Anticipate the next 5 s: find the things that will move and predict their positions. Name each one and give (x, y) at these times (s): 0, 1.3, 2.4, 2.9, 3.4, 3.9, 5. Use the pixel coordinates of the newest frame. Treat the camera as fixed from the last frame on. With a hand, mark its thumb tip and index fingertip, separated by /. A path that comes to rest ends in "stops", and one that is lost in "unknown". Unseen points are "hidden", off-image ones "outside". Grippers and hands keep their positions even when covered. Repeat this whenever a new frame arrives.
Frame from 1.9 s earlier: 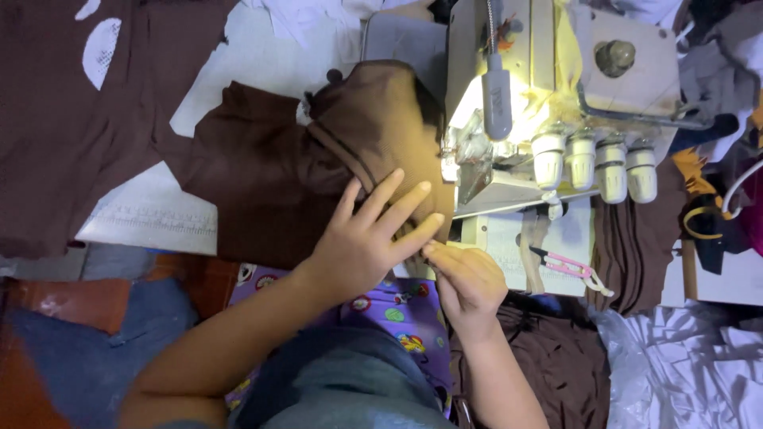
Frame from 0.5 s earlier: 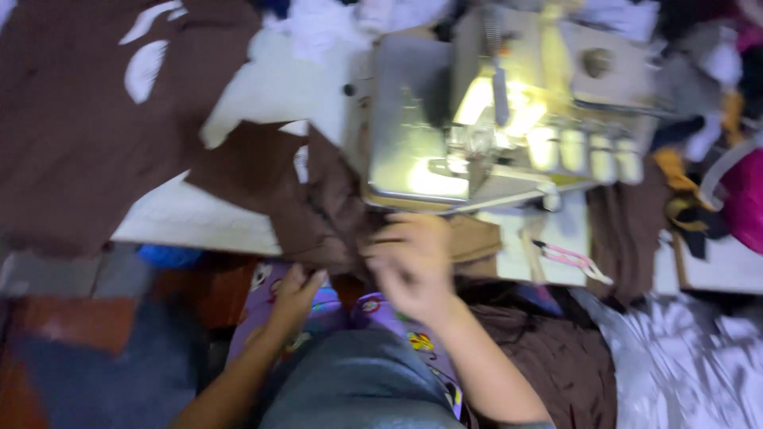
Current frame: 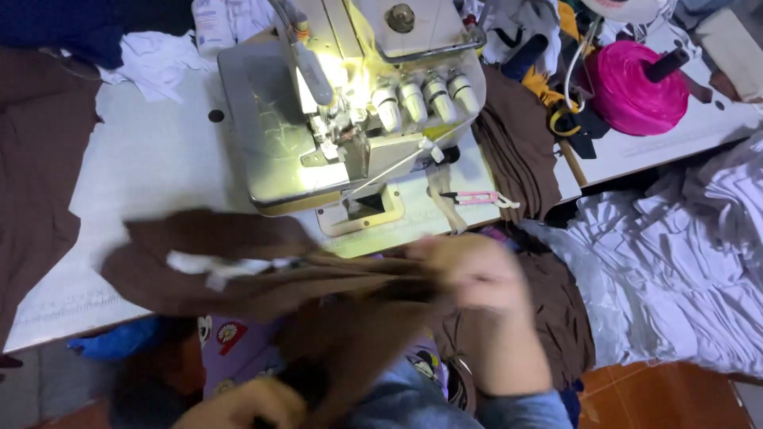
brown shirt with white print: (316, 292) (284, 219) (262, 209) (213, 214) (202, 216) (206, 219) (218, 201)
brown sleeve piece: (519, 143) (519, 143) (430, 236) (315, 238) (311, 214) (317, 223) (308, 202)
left hand: (300, 413)/(291, 419) (217, 61)/(213, 58) (422, 235)/(430, 229) (303, 175)/(288, 135) (295, 140)/(277, 121) (311, 146)/(297, 145) (332, 217)/(318, 168)
right hand: (448, 297)/(437, 288) (439, 238)/(438, 239) (438, 282)/(455, 255) (345, 243)/(358, 251) (340, 236)/(338, 236) (346, 221)/(363, 203) (356, 270)/(373, 292)

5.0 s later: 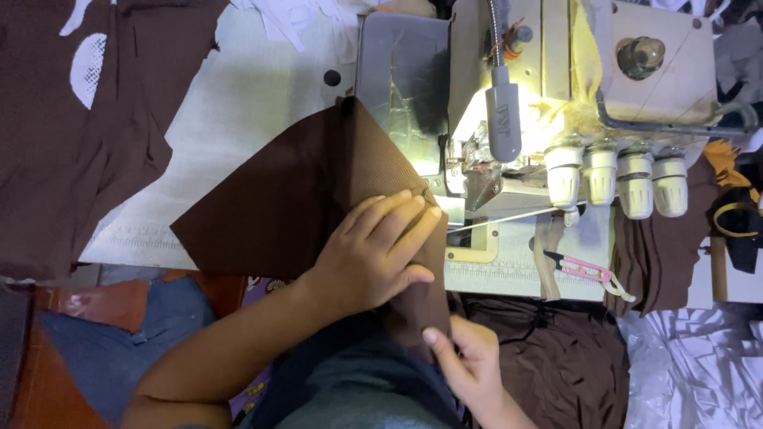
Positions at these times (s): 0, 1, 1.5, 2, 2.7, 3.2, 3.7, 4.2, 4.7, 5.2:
brown shirt with white print: (310, 203) (314, 206) (329, 220) (302, 170) (315, 188) (323, 187) (322, 183) (251, 167) (277, 183) (279, 184)
brown sleeve piece: (399, 220) (412, 225) (406, 211) (387, 216) (410, 210) (418, 190) (411, 180) (387, 182) (397, 168) (404, 185)
left hand: (435, 280)/(435, 208) (441, 214)/(442, 155) (328, 232)/(321, 165) (288, 188)/(288, 181) (379, 269)/(369, 281) (420, 274)/(430, 280) (407, 267)/(415, 242) outside (368, 222)/(370, 224) (396, 284)/(397, 297)
right hand: (431, 328)/(439, 356) (448, 282)/(459, 309) (452, 311)/(448, 294) (382, 309)/(384, 271) (415, 321)/(408, 306) (442, 275)/(432, 276) (437, 283)/(432, 294) (387, 325)/(384, 321) (416, 263)/(414, 251) (419, 294)/(421, 300)

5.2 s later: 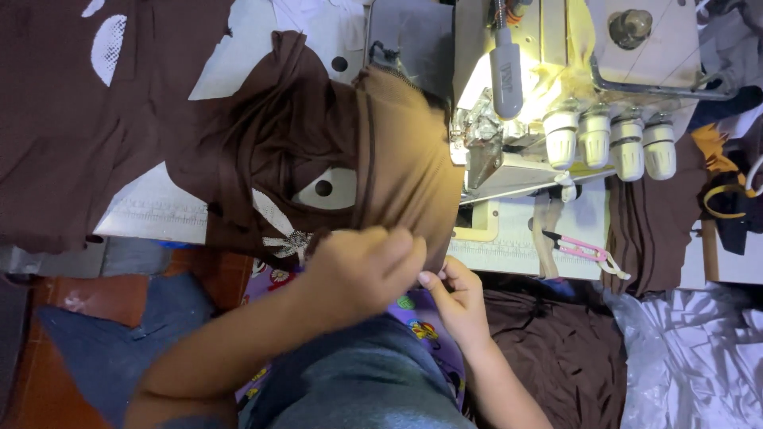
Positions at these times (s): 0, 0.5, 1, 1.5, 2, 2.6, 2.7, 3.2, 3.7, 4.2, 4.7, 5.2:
brown shirt with white print: (292, 161) (304, 161) (301, 172) (306, 177) (301, 180) (322, 164) (306, 158) (300, 125) (279, 167) (187, 331) (576, 391) (631, 419)
brown sleeve piece: (409, 167) (412, 164) (410, 165) (410, 168) (409, 167) (414, 151) (408, 137) (403, 91) hidden hidden hidden hidden
left hand: (406, 246)/(406, 260) (420, 242)/(420, 251) (413, 288)/(430, 291) (415, 297)/(419, 302) (418, 315)/(419, 307) (362, 209)/(312, 155) (440, 276)/(450, 227) (413, 180)/(438, 157) (419, 282)/(421, 254) (335, 276)/(333, 242) (502, 326)/(552, 329) (507, 351)/(513, 357)
right hand: (423, 273)/(425, 279) (426, 271)/(427, 277) (432, 270)/(426, 278) (411, 310)/(413, 317) (425, 319)/(419, 307) (436, 278)/(426, 271) (444, 267)/(434, 261) (458, 195)/(463, 180) (430, 238)/(418, 218) (389, 328)/(369, 319) (553, 368)/(559, 369) outside

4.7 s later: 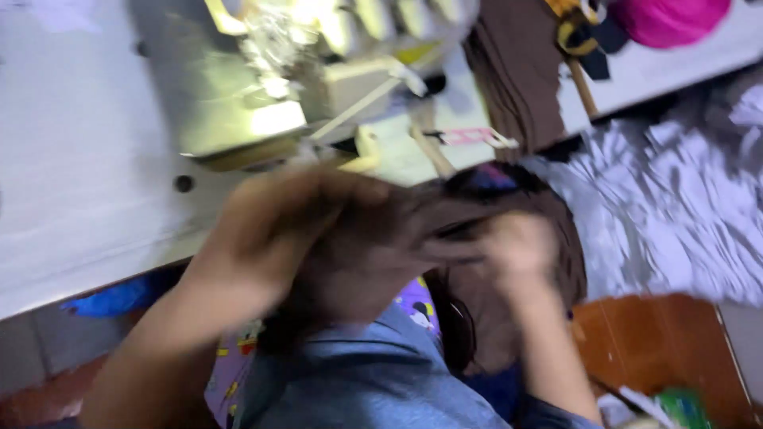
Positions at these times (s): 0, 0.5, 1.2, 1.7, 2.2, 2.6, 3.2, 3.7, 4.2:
brown shirt with white print: (381, 250) (543, 261) (221, 385) stops
brown shirt with white print: hidden hidden outside (62, 188) (119, 215) (233, 281) (300, 222) (296, 239) (258, 263)
left hand: (344, 228)/(382, 208) (440, 256)/(447, 259) outside (33, 163)/(28, 147) (84, 161)/(79, 154) (110, 295)/(164, 272) (182, 261)/(168, 245) (162, 227)/(177, 230) (110, 250)/(127, 254)
right hand: (487, 252)/(490, 251) (512, 343)/(514, 346) (363, 271)/(355, 262) (227, 260)/(224, 255) (196, 304)/(193, 299) (231, 216)/(217, 184) (337, 212)/(338, 199) (342, 237)/(327, 204) (311, 250)/(309, 247)

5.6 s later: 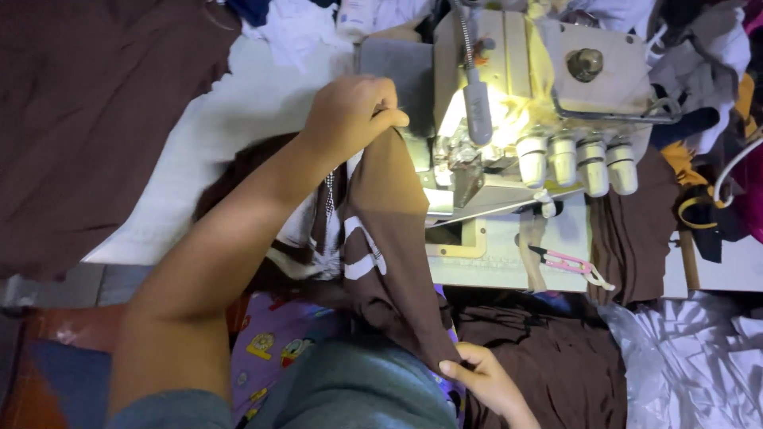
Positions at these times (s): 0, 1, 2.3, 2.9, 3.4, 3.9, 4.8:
brown shirt with white print: (358, 238) (332, 218) (320, 215) (300, 219) (303, 218) (302, 219) (313, 215)
brown sleeve piece: (632, 232) (643, 207) (399, 297) (389, 233) (387, 232) (384, 232) (403, 225)
right hand: (444, 362)/(442, 366) (632, 239)/(631, 241) (407, 318)/(412, 303) (412, 270)/(412, 265) (397, 277)/(391, 273) (402, 271)/(418, 260) (433, 280)/(438, 298)

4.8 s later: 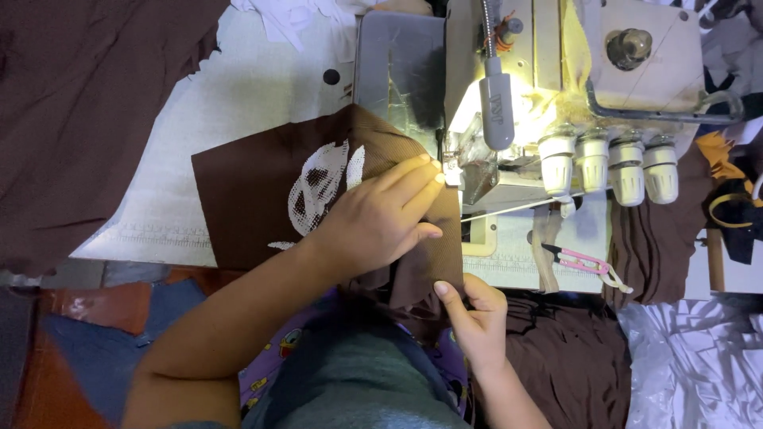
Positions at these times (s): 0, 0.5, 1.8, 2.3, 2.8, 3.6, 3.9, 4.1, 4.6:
brown shirt with white print: (316, 203) (317, 203) (338, 171) (334, 170) (334, 172) (276, 161) (300, 179) (294, 176) (293, 175)
brown sleeve piece: (411, 226) (412, 225) (404, 219) (415, 204) (412, 179) (386, 181) (397, 175) (397, 171) (401, 180)
left hand: (440, 231)/(439, 180) (432, 197)/(436, 140) (363, 208)/(369, 215) (419, 291)/(415, 302) (429, 234)/(427, 249) (117, 120)/(71, 80) (373, 219)/(376, 199) (365, 190)/(369, 200) (406, 274)/(402, 291)
right hand: (442, 284)/(447, 302) (448, 282)/(448, 295) (417, 298)/(407, 284) (429, 297)/(422, 298) (446, 256)/(439, 259) (392, 315)/(390, 311) (429, 267)/(437, 253) (421, 260)/(416, 255) (420, 287)/(422, 296)

